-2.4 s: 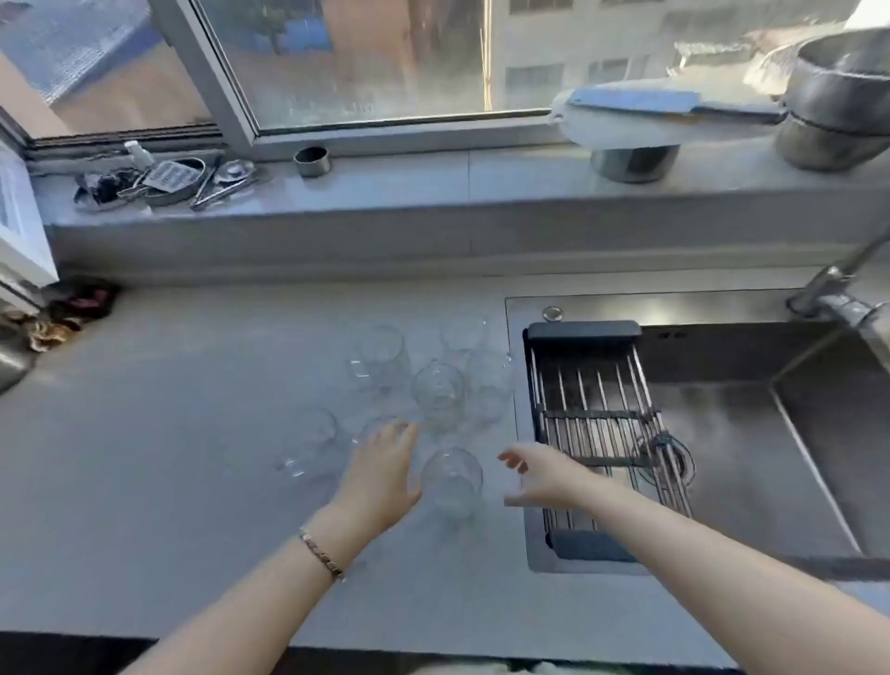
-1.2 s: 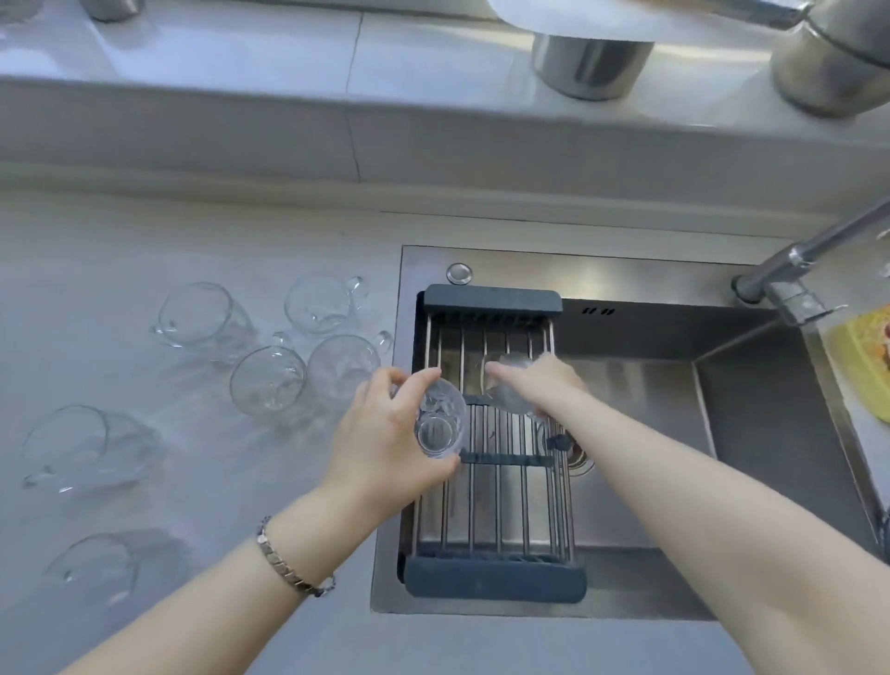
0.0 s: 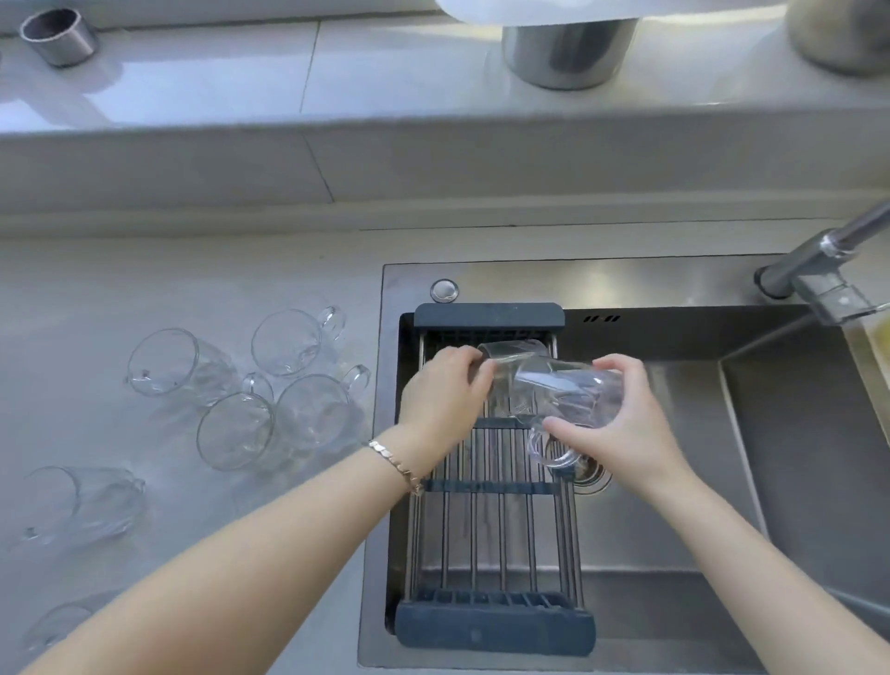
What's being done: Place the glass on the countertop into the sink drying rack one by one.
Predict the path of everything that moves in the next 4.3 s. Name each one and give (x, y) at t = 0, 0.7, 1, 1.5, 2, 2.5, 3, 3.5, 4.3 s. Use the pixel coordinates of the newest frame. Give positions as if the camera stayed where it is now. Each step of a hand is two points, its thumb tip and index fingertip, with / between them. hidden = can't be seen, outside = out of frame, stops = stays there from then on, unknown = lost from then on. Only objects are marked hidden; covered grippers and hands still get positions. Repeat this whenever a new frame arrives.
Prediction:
clear glass mug: (506, 370) (464, 371) (452, 356) (452, 366) (452, 364) stops
clear glass mug: (566, 397) (569, 392) (509, 362) (515, 360) stops
clear glass mug: (318, 413) (318, 413) (318, 413) (318, 413) (318, 413) (323, 416) (436, 500) (447, 429) (447, 417)
clear glass mug: (242, 430) (242, 430) (242, 430) (242, 430) (242, 430) (248, 428) (272, 480) (304, 491) (512, 495)
left hand: (495, 359)/(486, 355) (467, 396)/(472, 320) (455, 383)/(450, 318) (428, 382)/(451, 329) (425, 422)/(439, 348) (271, 466)/(225, 380) (283, 526)/(258, 430) (315, 531)/(299, 431) (490, 444)/(480, 472)
right hand: (544, 423)/(583, 361) (550, 415)/(566, 352) (504, 382)/(507, 321) (515, 383)/(543, 330) (514, 416)/(540, 362) (289, 473)/(347, 402) (419, 540)/(452, 463) (421, 414)/(482, 405) (487, 540)/(519, 459)

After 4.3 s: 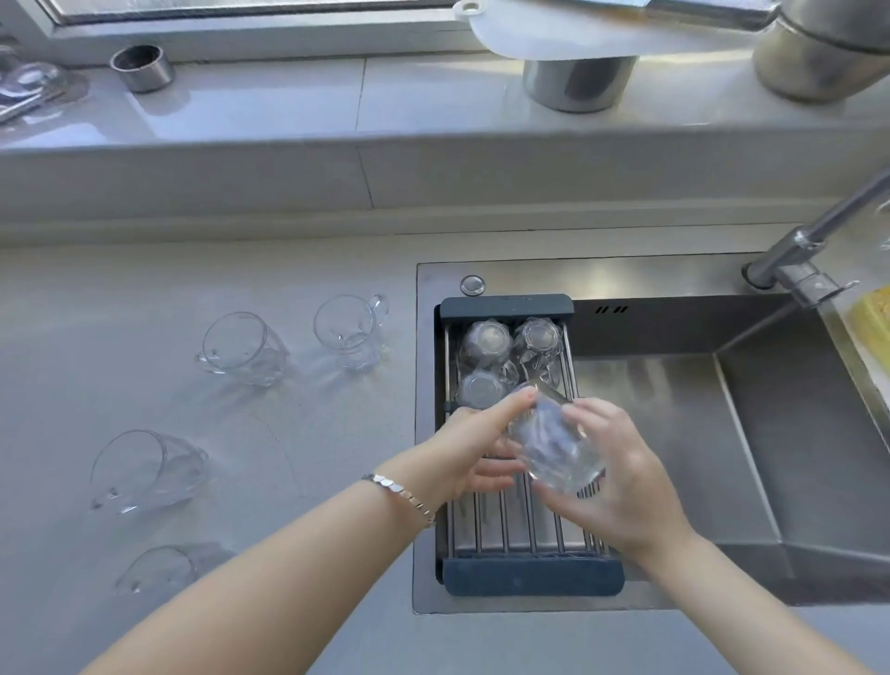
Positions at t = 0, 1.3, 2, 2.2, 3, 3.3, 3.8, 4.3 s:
clear glass mug: (553, 440) (543, 393) stops
clear glass mug: (349, 330) (349, 330) (449, 443) (526, 494) (485, 458) (485, 458) (489, 445) (484, 458)
clear glass mug: (242, 349) (242, 349) (300, 388) (369, 425) (411, 478) (533, 506) (560, 441) (542, 465)
left hand: (536, 393)/(524, 425) (275, 362)/(248, 306) (323, 417)/(294, 352) (392, 456)/(366, 377) (440, 505)/(392, 424) (538, 463)/(510, 468) (462, 511)/(483, 457) (432, 529)/(480, 481)
right hand: (537, 473)/(561, 404) (364, 397)/(393, 340) (436, 455)/(457, 422) (510, 495)/(538, 479) (511, 500)/(516, 441) (532, 567)/(536, 480) (543, 458)/(560, 409) (542, 488)/(532, 430)

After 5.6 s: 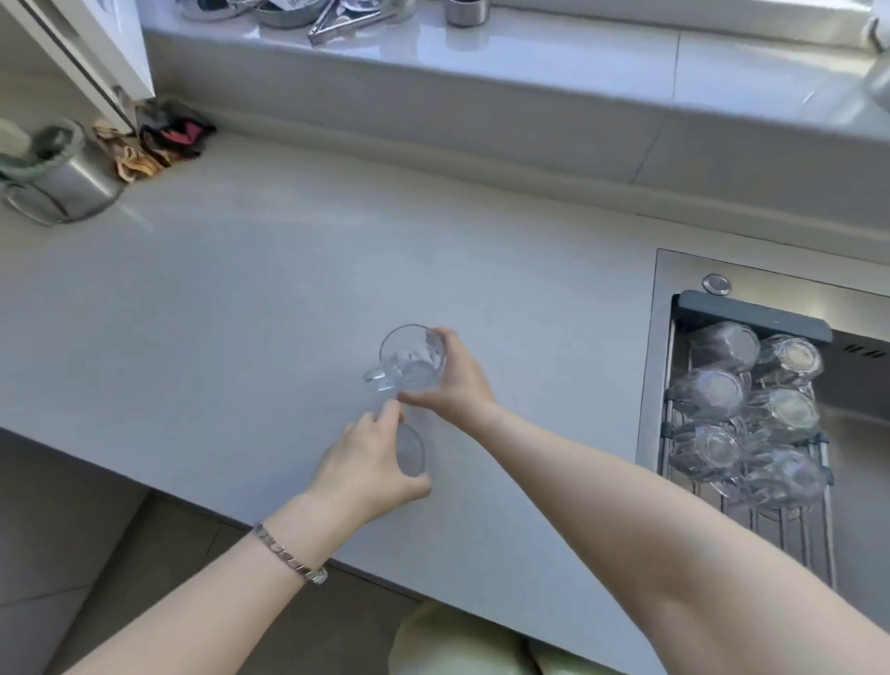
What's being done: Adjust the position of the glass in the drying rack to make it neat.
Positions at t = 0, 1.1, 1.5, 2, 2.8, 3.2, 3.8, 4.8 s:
clear glass mug: (787, 360) (787, 360) (787, 360) (787, 360) (787, 360) (787, 360) (787, 360) (859, 340)
clear glass mug: (413, 358) (734, 528) (717, 524) (720, 523) (724, 522) stops
clear glass mug: (399, 450) (664, 486) (663, 502) (833, 552) (847, 559) (812, 536) (806, 541) (806, 541)
left hand: (429, 471)/(404, 417) (688, 503)/(661, 421) (683, 518)/(651, 436) (812, 497)/(764, 478) (706, 531)/(749, 504) (716, 536)/(753, 501) (761, 409)/(759, 400) (735, 352)/(726, 322)
right hand: (398, 392)/(426, 333) (725, 491)/(729, 515) (711, 487)/(752, 504) (828, 627)/(880, 530) (835, 535)/(880, 552) (794, 494)/(853, 514) (853, 427)/(845, 417) (840, 364)/(845, 314)

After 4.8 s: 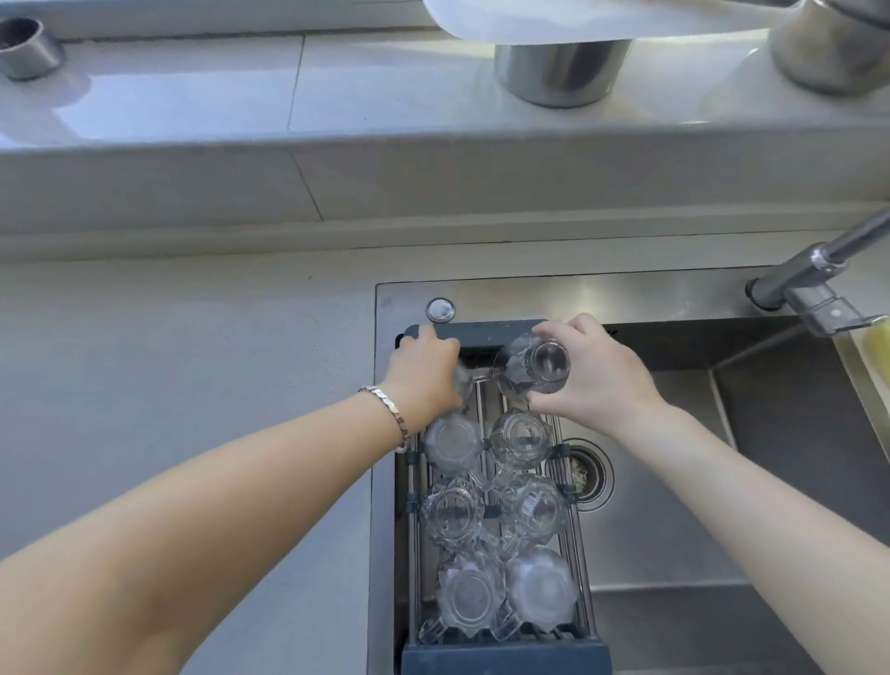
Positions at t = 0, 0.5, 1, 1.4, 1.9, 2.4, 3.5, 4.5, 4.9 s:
clear glass mug: (533, 366) (500, 387) (503, 381) (508, 385) (508, 385) (508, 385) (508, 385) (519, 382) (517, 379)
clear glass mug: (452, 440) (452, 440) (452, 440) (457, 448) (452, 448) (472, 438) (456, 441) (450, 450) (450, 450)
clear glass mug: (520, 437) (520, 437) (520, 437) (520, 437) (522, 443) (520, 444) (556, 449) (513, 445) (512, 445)
left hand: (454, 393)/(445, 357) (465, 393)/(436, 352) (452, 396)/(431, 357) (441, 445)/(486, 408) (442, 467)/(457, 412) (497, 453)/(471, 399) (466, 461)/(452, 407) (521, 390)/(532, 342) (486, 386)/(528, 363)
right hand: (525, 395)/(528, 331) (526, 397)/(478, 368) (480, 396)/(522, 360) (499, 411)/(528, 376) (500, 464)/(521, 404) (495, 475)/(520, 407) (528, 440)/(582, 422) (491, 460)/(536, 418) (490, 457)/(532, 413)

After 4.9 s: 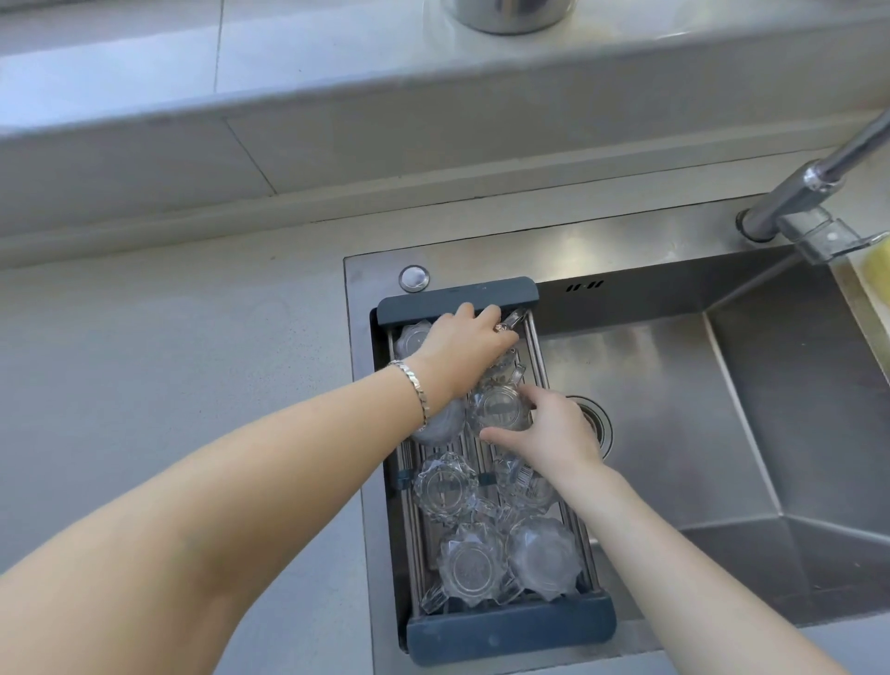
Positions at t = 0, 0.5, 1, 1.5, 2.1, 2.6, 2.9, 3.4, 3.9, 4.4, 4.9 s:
clear glass mug: (446, 487) (446, 487) (446, 487) (464, 481) (452, 482) (449, 479) (448, 496) (446, 534) (449, 482) stops
clear glass mug: (526, 486) (526, 486) (526, 486) (522, 480) (591, 493) (589, 495) (553, 506) (556, 514) (514, 478) stops
left hand: (469, 353)/(510, 324) (479, 347)/(516, 324) (431, 452)/(440, 404) (467, 520)/(449, 457) (479, 503)/(432, 449) (476, 479)/(417, 443) (492, 505)/(500, 448) (506, 449)/(510, 390) (431, 502)/(466, 449) (417, 603)/(499, 545) (461, 597)/(518, 592)
right hand: (477, 426)/(519, 376) (480, 429)/(521, 381) (515, 458)/(523, 408) (532, 506)/(504, 437) (593, 530)/(575, 442) (565, 521)/(588, 448) (525, 521)/(575, 483) (540, 565)/(554, 458) (481, 495)/(535, 454) (534, 518)/(543, 452) (528, 593)/(504, 529)

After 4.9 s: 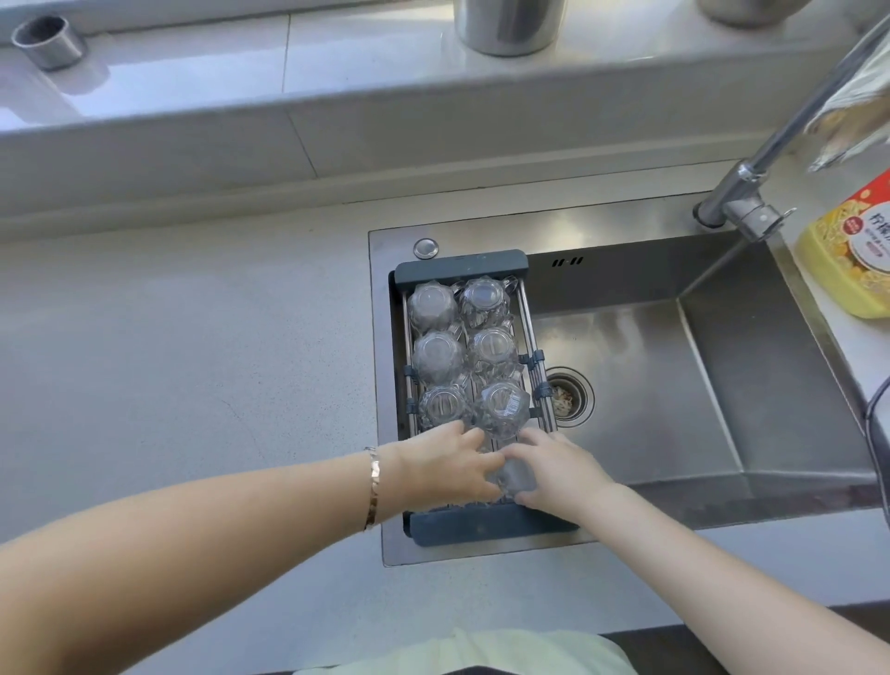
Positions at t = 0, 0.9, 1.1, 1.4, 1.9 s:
clear glass mug: (470, 476) (459, 462) stops
clear glass mug: (519, 473) (564, 480) (546, 475) (530, 469) (513, 466)
left hand: (456, 480)/(501, 479) (478, 460)/(457, 430) (480, 462)/(448, 445) (476, 459)/(435, 445) (476, 483)/(445, 443)
right hand: (511, 490)/(493, 445) (573, 465)/(580, 449) (548, 453)/(561, 451) (524, 435)/(543, 454) (513, 470)/(533, 457)

